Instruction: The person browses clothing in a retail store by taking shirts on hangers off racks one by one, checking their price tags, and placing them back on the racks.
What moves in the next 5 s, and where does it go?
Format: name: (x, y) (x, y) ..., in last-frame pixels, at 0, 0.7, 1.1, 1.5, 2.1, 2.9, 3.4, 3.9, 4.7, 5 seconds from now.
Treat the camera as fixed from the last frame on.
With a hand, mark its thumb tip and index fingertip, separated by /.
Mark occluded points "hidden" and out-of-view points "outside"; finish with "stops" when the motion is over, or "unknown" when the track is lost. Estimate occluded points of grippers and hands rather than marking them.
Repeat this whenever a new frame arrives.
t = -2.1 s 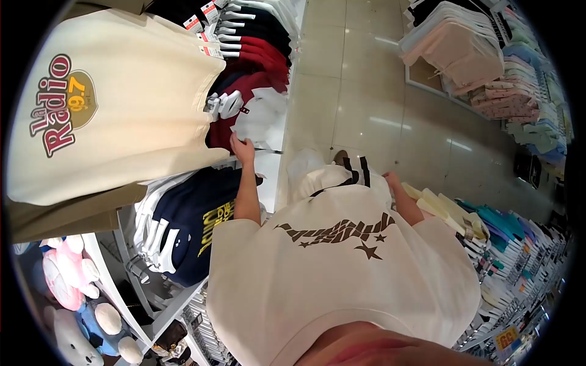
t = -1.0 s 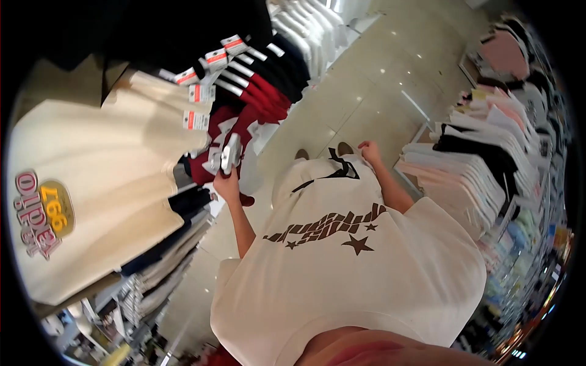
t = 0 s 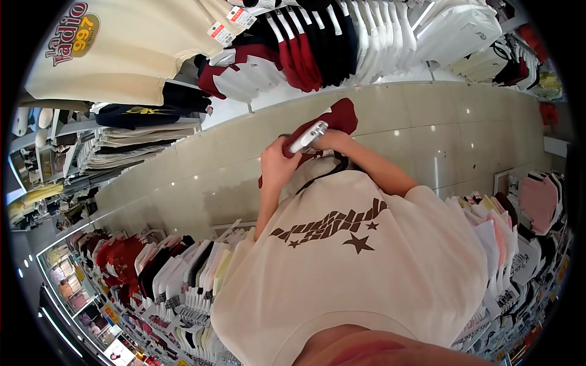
white and maroon polo shirt on hanger: (316, 131) (314, 127) (318, 134) (313, 137) (302, 129) stops
left hand: (299, 151)/(290, 144) (298, 145)/(292, 136) (298, 151)/(297, 145) (298, 157)/(298, 147) (286, 158)/(285, 136) (286, 161)/(287, 136) stops
right hand: (311, 147)/(308, 141) (311, 148)/(310, 144) (324, 158)/(325, 155) (332, 134)/(327, 127) (322, 149)/(314, 128) (322, 151)/(315, 130) (322, 152)/(313, 132) (323, 152)/(312, 133) stops

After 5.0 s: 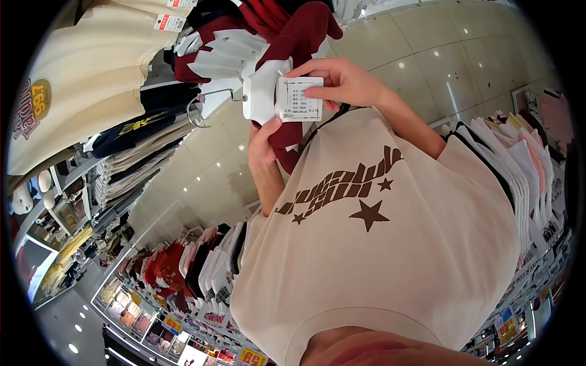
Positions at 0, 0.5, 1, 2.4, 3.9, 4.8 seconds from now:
white and maroon polo shirt on hanger: (281, 81) (280, 82) (284, 85) (293, 118) (274, 92) (278, 89)
left hand: (277, 121)/(272, 96) (276, 121)/(271, 96) (280, 124)/(267, 97) (252, 190)/(246, 164) (282, 114)/(271, 97) (290, 116)/(279, 95)
right hand: (310, 93)/(289, 80) (310, 92)/(289, 79) (316, 77)/(300, 81) (346, 54)/(336, 29) (306, 112)/(284, 88) (308, 103)/(285, 81)

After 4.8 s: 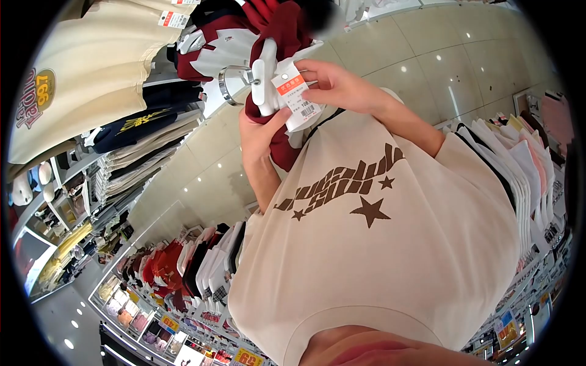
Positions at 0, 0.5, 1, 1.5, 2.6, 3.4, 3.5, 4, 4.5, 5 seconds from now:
white and maroon polo shirt on hanger: (277, 82) (278, 83) (279, 81) (280, 81) (281, 84) (287, 76) (288, 69) (298, 41) (307, 34) (313, 35)
left hand: (288, 110)/(277, 90) (290, 113)/(280, 91) (291, 114)/(280, 90) (293, 114)/(283, 90) (286, 114)/(275, 92) (239, 111)/(211, 101) (240, 110)/(220, 102) (230, 99)/(232, 94) (260, 109)/(257, 108) (249, 112)/(249, 114)
right hand: (306, 95)/(283, 74) (306, 98)/(285, 75) (304, 97)/(283, 78) (306, 97)/(285, 78) (319, 85)/(300, 68) (358, 51)/(353, 36) (365, 38)/(360, 24) (390, 6)/(390, 1) (397, 4)/(399, 2) (398, 8)/(400, 4)

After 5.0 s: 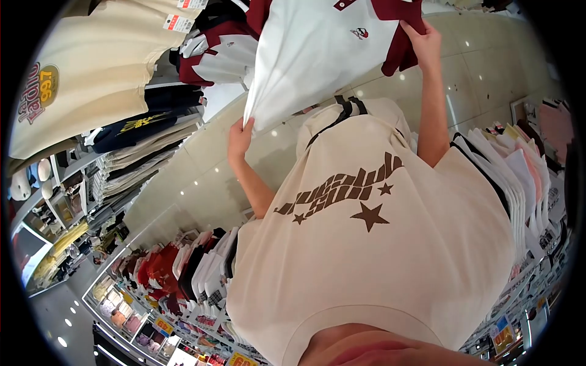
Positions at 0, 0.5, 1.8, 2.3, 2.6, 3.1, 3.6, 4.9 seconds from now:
white and maroon polo shirt on hanger: (320, 48) (286, 95) (221, 81) (222, 56) stops
dark red T-shirt on hanger: (261, 25) (261, 25) (261, 25) (261, 25) (261, 25) (265, 19) (284, 23) (502, 46)
left hand: (252, 120)/(252, 122) (273, 118)/(253, 109) (258, 149)/(256, 143) (282, 171)/(285, 169) (253, 130)/(256, 127) (289, 33)/(280, 27) (270, 6)/(266, 8) (325, 62)/(328, 75)
right hand: (403, 22)/(405, 18) (338, 66)/(330, 57) (253, 35)/(256, 22) (292, 43)/(293, 26) (377, 102)/(378, 100) (360, 186)/(358, 189) (408, 154)/(405, 159) (413, 60)/(412, 48)

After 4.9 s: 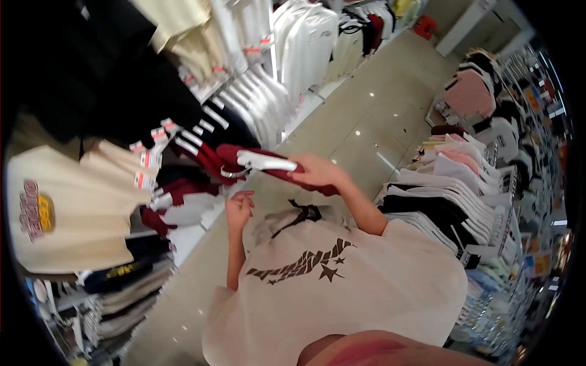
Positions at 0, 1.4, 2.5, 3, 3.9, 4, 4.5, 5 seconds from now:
dark red T-shirt on hanger: (279, 170) (219, 202) (196, 211) (201, 216) stops
left hand: (246, 200)/(251, 208) (240, 221)/(232, 220) (220, 218)/(222, 213) (228, 225)/(227, 218) stops
right hand: (291, 175)/(289, 166) (236, 185)/(235, 185) (220, 188)/(216, 181) (235, 198)/(218, 181) (231, 197)/(222, 176) (233, 197)/(223, 177) (230, 202)/(216, 181) (227, 203)/(215, 183)

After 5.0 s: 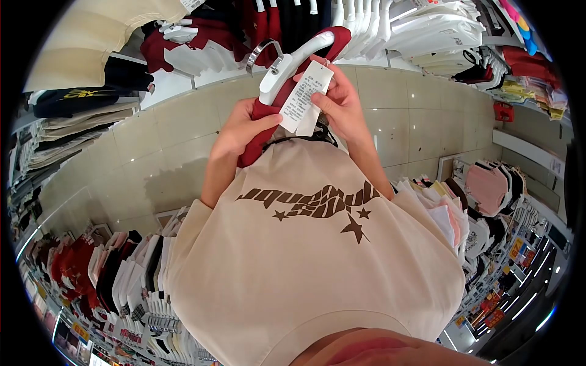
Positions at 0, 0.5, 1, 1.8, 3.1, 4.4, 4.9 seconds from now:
dark red T-shirt on hanger: (285, 91) (289, 92) (286, 90) (287, 91) (293, 106) (296, 103) (282, 95)
right hand: (312, 94)/(312, 59) (313, 94)/(316, 60) (319, 103)/(313, 61) (332, 92)/(312, 61) (336, 87)/(340, 83) (357, 79)/(358, 69) (315, 113)/(309, 105)

